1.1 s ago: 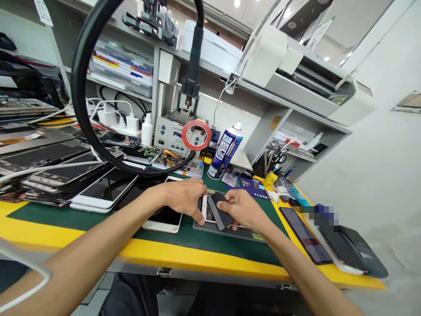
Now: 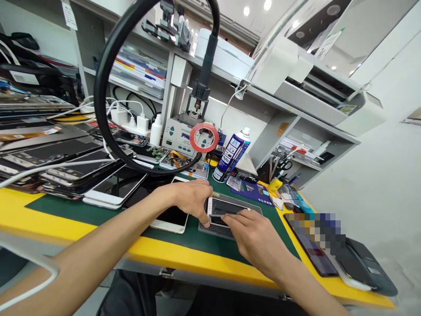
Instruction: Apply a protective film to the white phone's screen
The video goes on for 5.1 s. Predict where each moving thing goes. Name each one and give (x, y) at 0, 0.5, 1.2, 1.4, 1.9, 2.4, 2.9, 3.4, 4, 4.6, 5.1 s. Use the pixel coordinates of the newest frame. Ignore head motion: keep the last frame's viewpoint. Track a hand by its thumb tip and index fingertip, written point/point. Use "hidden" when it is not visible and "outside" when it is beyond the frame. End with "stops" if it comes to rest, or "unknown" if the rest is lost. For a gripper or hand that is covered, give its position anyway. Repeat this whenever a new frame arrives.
black squeegee card with grey felt edge: (222, 217) (214, 200) (218, 202) (218, 199) (239, 217) (237, 205) (256, 216) (247, 214) (247, 227) (253, 216) (263, 227)
left hand: (210, 229)/(207, 205) (211, 229)/(208, 203) (211, 229)/(210, 203) (210, 229)/(210, 203) (217, 228)/(215, 198) stops
right hand: (233, 225)/(221, 221) (225, 210)/(219, 207) (232, 212)/(225, 211) (234, 208)/(227, 204) (258, 226)/(245, 217) (251, 215)/(240, 208) (266, 222)/(254, 214) (262, 220)/(249, 214) (270, 239)/(251, 229) (269, 223)/(256, 214) (274, 233)/(259, 224)

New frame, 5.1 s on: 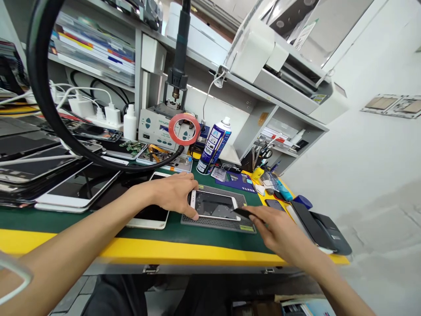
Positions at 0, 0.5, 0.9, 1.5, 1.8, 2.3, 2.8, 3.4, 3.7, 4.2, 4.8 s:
black squeegee card with grey felt edge: (244, 213) (240, 211) (230, 212) (244, 204) (234, 210) (213, 207) (214, 203) (216, 199) (210, 201) (210, 202) (204, 210)
left hand: (200, 219)/(198, 191) (194, 219)/(198, 190) stops
right hand: (253, 218)/(240, 210) (239, 207)/(243, 206) (228, 206)/(233, 205) (241, 197)/(245, 197) (232, 202)/(239, 204) (213, 199)/(219, 200) (214, 195)/(220, 196) (216, 191)/(222, 192) (209, 194)/(217, 194) (209, 194)/(215, 194) (217, 217)/(205, 213)

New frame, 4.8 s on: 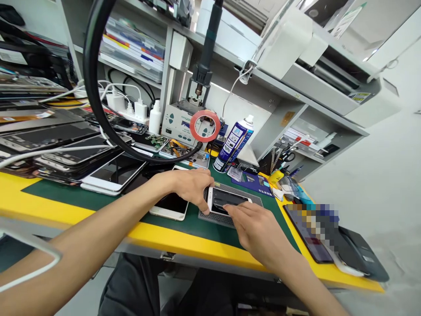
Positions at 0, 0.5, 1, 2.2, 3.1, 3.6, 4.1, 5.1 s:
white smartphone: (228, 201) (228, 201) (228, 201) (254, 189) (248, 178) (227, 173) (231, 182) (228, 181)
black squeegee card with grey felt edge: (220, 207) (217, 192) (240, 186) hidden hidden (287, 192) stops
small white wipe: (278, 194) (278, 194) (278, 194) (278, 194) (278, 194) hidden hidden (235, 186)
left hand: (209, 214)/(212, 191) (208, 214)/(212, 193) (217, 207)/(216, 189) (233, 183)/(230, 164) (253, 179)/(247, 172) (235, 159)/(236, 170) (240, 167)/(241, 179) (232, 164)/(238, 174)
right hand: (235, 217)/(222, 211) (227, 205)/(220, 198) (245, 197)/(237, 184) (258, 182)/(262, 181) (266, 171)/(260, 174) (283, 168)/(280, 167) (278, 186)/(282, 185) (242, 187)/(236, 183)

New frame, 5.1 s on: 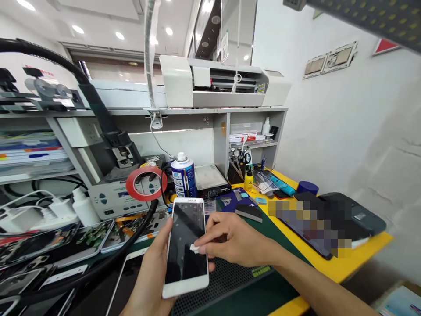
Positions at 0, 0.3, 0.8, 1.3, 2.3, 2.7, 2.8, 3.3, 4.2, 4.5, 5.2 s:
white smartphone: (187, 244) (193, 249) (189, 245) (192, 249) (194, 244) (200, 257) (203, 261) (198, 259) (192, 248) (194, 249) (190, 244)
small white wipe: (195, 248) (208, 210) (195, 253) (203, 221) (177, 290) (192, 227) (201, 214) (182, 247) (210, 209) (209, 210) (178, 272)
left hand: (181, 221)/(198, 222) (187, 222)/(216, 241) (184, 222)/(201, 225) (187, 222)/(212, 236) (187, 224)/(204, 234) (190, 224)/(213, 244) (192, 224)/(218, 245) (190, 227)/(211, 236) (185, 223)/(211, 230) (187, 223)/(214, 232) (183, 223)/(197, 221)
right hand: (200, 248)/(193, 246) (210, 210)/(206, 211) (203, 256)/(196, 255) (210, 224)/(202, 223) (188, 286)/(181, 288) (202, 229)/(194, 229) (206, 219)/(200, 218) (194, 250)/(186, 249) (216, 211)/(212, 216) (215, 211)/(211, 214) (194, 276)/(180, 278)

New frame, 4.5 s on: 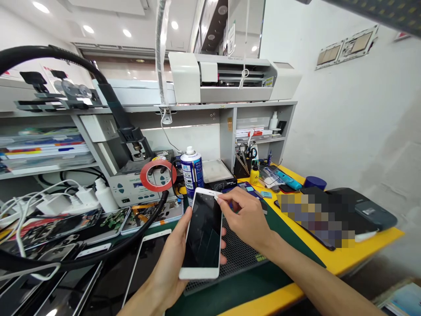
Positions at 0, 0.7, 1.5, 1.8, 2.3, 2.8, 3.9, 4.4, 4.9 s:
white smartphone: (203, 233) (199, 228) (201, 233) (199, 231) (199, 231) (193, 225) (205, 244) (199, 236) (194, 237)
small white wipe: (217, 198) (190, 249) (208, 204) (200, 224) (210, 204) (193, 246) (206, 203) (186, 250) (190, 283)
left hand: (197, 209)/(221, 219) (193, 210)/(206, 209) (195, 209)/(218, 220) (193, 209)/(207, 208) (193, 207)/(215, 217) (184, 204)/(199, 203) (197, 209)/(224, 225) (186, 205)/(209, 220) (185, 204)/(203, 222)
right hand: (222, 200)/(218, 203) (204, 254)/(192, 255) (217, 211)/(210, 203) (210, 228)/(200, 224) (218, 208)/(210, 205) (206, 247)/(195, 246) (217, 209)/(205, 204) (203, 252)/(186, 251) (208, 270)/(189, 286)

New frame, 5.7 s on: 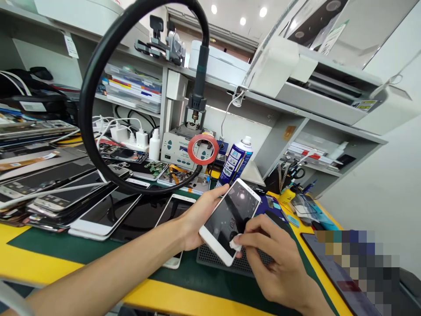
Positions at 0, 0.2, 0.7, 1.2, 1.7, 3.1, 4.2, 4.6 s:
white smartphone: (230, 220) (230, 222) (232, 226) (233, 244) (232, 247) (232, 225) (230, 221) (231, 227)
small white wipe: (235, 243) (244, 223) (254, 206) (250, 207) (241, 213) (217, 256) (248, 205) (251, 202)
left hand: (232, 185)/(245, 211) (233, 184)/(252, 212) (232, 186)/(253, 216) (242, 197)/(258, 236) (243, 199)/(261, 240) (233, 186)/(243, 218) (229, 183)/(252, 212) (233, 185)/(253, 219)
right hand: (249, 246)/(235, 245) (255, 230)/(245, 228) (264, 210)/(254, 205) (261, 212)/(249, 207) (252, 221)/(239, 210) (239, 260)/(220, 256) (258, 214)/(248, 203) (261, 210)/(251, 202)

